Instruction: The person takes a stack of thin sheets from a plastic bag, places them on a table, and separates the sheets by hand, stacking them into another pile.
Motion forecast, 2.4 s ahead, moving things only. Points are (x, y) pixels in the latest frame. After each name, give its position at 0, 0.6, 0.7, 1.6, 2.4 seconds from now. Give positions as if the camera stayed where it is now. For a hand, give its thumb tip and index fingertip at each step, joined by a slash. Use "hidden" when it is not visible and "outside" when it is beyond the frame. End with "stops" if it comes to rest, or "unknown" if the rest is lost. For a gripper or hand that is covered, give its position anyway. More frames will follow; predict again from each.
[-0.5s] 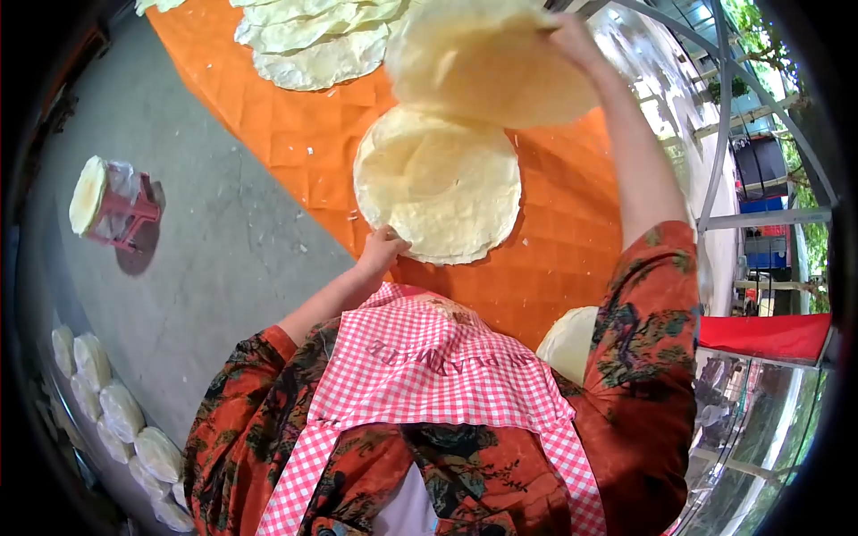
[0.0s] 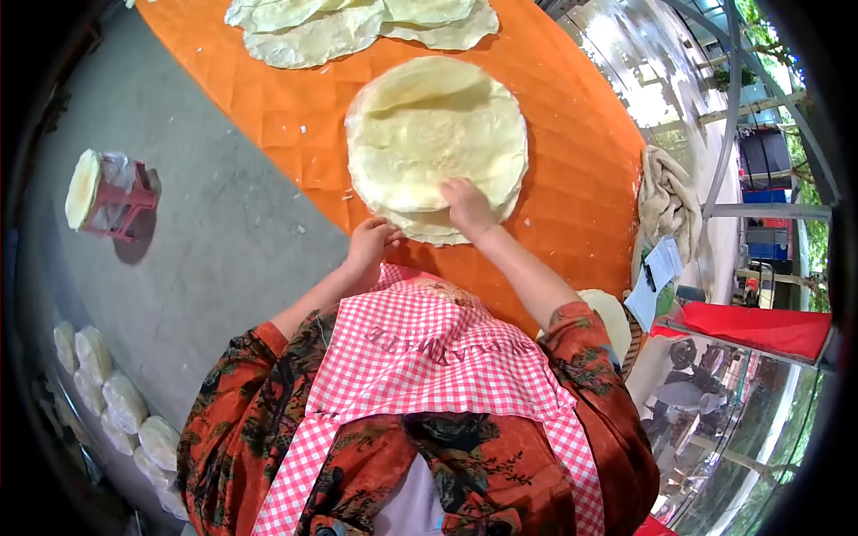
right hand: (451, 195)/(442, 187) (431, 241)/(437, 202) (430, 242)/(437, 201) (432, 238)/(436, 199) (460, 207)/(449, 195)

